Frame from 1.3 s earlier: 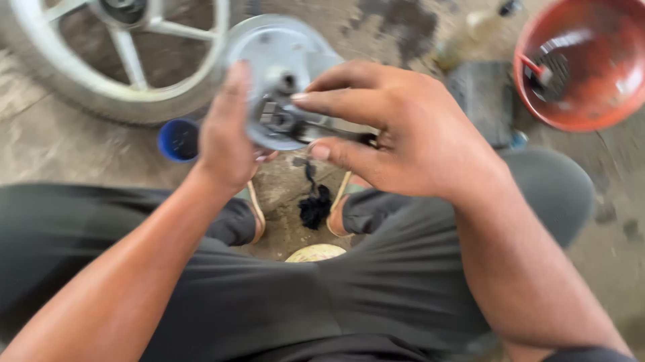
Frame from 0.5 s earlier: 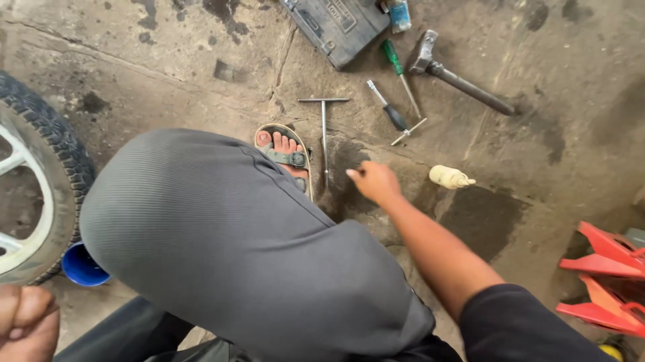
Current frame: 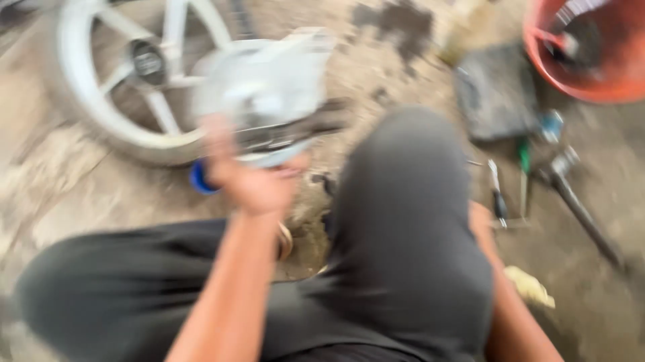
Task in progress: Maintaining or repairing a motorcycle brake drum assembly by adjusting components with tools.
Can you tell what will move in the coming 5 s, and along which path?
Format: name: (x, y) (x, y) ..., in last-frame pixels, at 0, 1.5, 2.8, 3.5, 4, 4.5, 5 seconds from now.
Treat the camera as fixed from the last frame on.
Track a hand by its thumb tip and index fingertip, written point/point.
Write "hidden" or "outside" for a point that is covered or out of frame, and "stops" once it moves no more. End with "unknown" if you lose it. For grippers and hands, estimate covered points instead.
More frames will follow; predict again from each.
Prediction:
silver drum brake plate with lever arm: (262, 101) (270, 98) (275, 100) stops
large T-handle socket wrench: (475, 164) (306, 159) (343, 158) (337, 144) (316, 147) (303, 155) (313, 150)
left hand: (208, 122)/(254, 98) (235, 116)/(274, 103) (242, 116)/(279, 105) (245, 115)/(281, 108) stops
right hand: (464, 206)/(458, 206) (385, 210)/(366, 172) (405, 208)/(388, 176) (396, 193)/(380, 163) (395, 193)/(384, 162) (385, 194)/(363, 166) (384, 204)/(364, 169)

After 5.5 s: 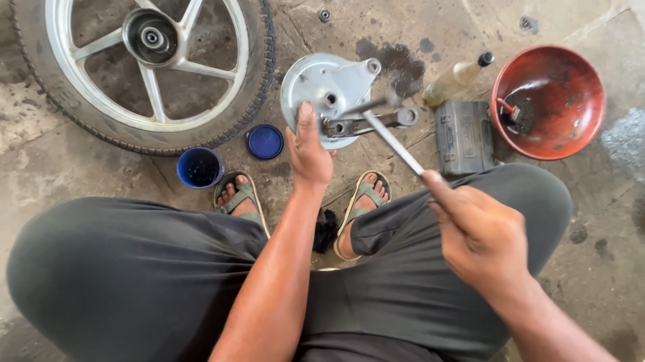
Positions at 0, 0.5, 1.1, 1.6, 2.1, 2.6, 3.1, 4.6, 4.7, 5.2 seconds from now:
large T-handle socket wrench: (394, 144) (409, 143) (405, 144) (387, 154) (397, 147) (396, 147) (404, 149) (438, 153) (393, 151) (399, 155)
left hand: (304, 106)/(329, 110) (310, 110)/(328, 109) (310, 105)/(329, 105) (310, 106)/(331, 107) (312, 104)/(333, 107) (312, 106)/(333, 107) (312, 106)/(332, 107) (313, 105)/(332, 104) (314, 106)/(334, 107) (319, 104)/(337, 110)
right hand: (432, 209)/(425, 177) (436, 204)/(430, 174) (456, 189)/(461, 165) (429, 202)/(423, 180) (427, 206)/(424, 176) (429, 207)/(426, 177) (431, 207)/(427, 179) (443, 197)/(450, 172) (417, 208)/(416, 178) (424, 207)/(423, 181)

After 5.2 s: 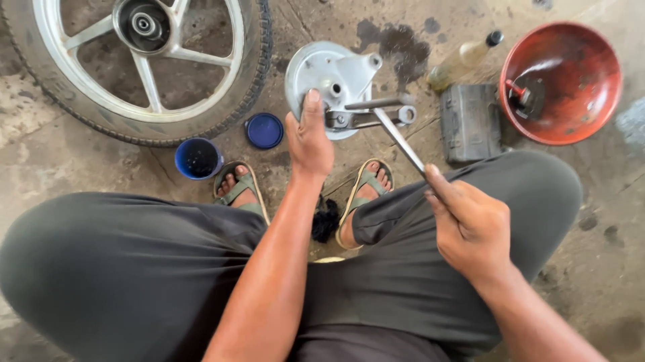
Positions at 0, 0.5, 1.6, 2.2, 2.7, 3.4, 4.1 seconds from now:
silver drum brake plate with lever arm: (334, 89) (333, 89) (335, 90) (343, 84) (356, 82) (337, 83) (356, 111)
large T-handle socket wrench: (401, 142) (415, 136) (401, 135) (438, 136) (524, 68) (461, 63) (488, 66)
left hand: (314, 93)/(335, 97) (314, 92)/(336, 95) (316, 92)/(337, 100) (296, 102)/(338, 95) (308, 90)/(352, 101) (301, 57)/(310, 129) (329, 93)/(346, 141)
right hand: (429, 196)/(427, 168) (427, 195)/(426, 170) (427, 194)/(426, 164) (441, 194)/(450, 170) (477, 116)/(474, 126) (407, 152)/(445, 147) (419, 131)/(458, 132)

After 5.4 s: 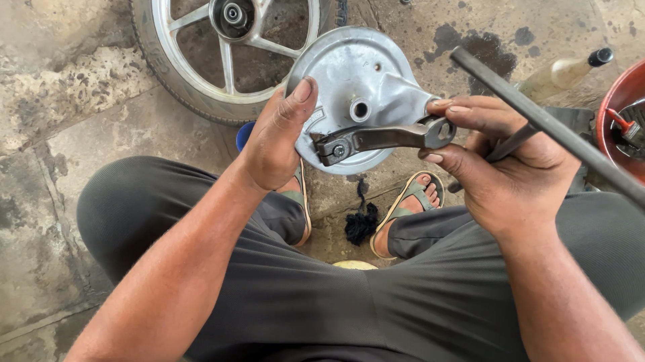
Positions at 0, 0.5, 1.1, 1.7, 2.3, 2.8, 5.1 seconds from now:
silver drum brake plate with lever arm: (357, 103) (369, 102) (356, 84) (365, 107) (342, 80) (338, 77) (360, 107)
large T-handle socket wrench: (518, 139) (521, 158) (493, 162) (505, 153) (479, 154) (466, 154) (638, 248)
left hand: (302, 85)/(350, 73) (329, 106)/(337, 121) (317, 80)/(320, 125) (329, 101)/(322, 137) (306, 80)/(315, 123) (299, 69)/(306, 119) (351, 72)/(355, 110)
right hand: (432, 148)/(454, 117) (445, 164)/(466, 128) (422, 183)/(443, 156) (437, 156)/(457, 117) (420, 161)/(437, 134) (408, 171)/(425, 148) (629, 264)/(628, 263)

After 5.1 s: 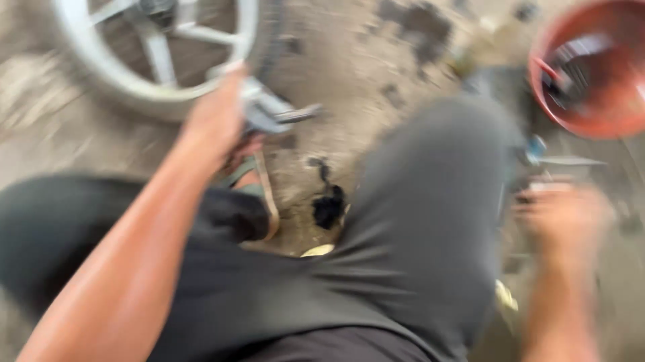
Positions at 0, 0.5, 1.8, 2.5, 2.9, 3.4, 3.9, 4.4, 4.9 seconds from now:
silver drum brake plate with lever arm: (258, 103) (179, 96) outside outside outside outside outside outside (109, 2)
large T-handle socket wrench: (549, 176) (431, 254) hidden hidden hidden hidden hidden hidden hidden
small steel bolt: hidden hidden hidden hidden hidden hidden (220, 71) (220, 31) (207, 38)
left hand: (235, 68)/(255, 107) (170, 109)/(187, 120) outside outside outside outside outside/(16, 27) (104, 29)/(146, 16) (150, 44)/(166, 41)
right hand: (545, 192)/(544, 191) (429, 249)/(435, 252) unknown

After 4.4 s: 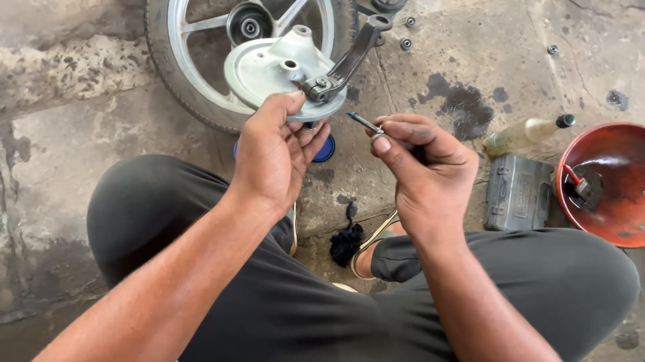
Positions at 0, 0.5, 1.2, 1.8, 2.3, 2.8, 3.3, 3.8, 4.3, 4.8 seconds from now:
silver drum brake plate with lever arm: (284, 72) (298, 78) (298, 80) (306, 78) (314, 72) (321, 74) (325, 77) stops
small steel bolt: (365, 123) (349, 120) (350, 124) (352, 126) (356, 129) (360, 133) stops
left hand: (290, 95)/(313, 92) (310, 111)/(318, 111) (318, 114)/(324, 123) (328, 120)/(337, 128) (335, 124)/(341, 143) (339, 126)/(342, 145) (341, 128)/(347, 147) (342, 128)/(347, 150) (342, 127)/(345, 149) (344, 126)/(348, 145)
right hand: (379, 144)/(386, 129) (360, 140)/(366, 127) (359, 142)/(365, 132) (356, 141)/(365, 133) (371, 139)/(360, 141) (357, 144)/(360, 154) (361, 145)/(357, 158) (369, 141)/(353, 163) (371, 141)/(352, 163) (366, 142)/(354, 162)

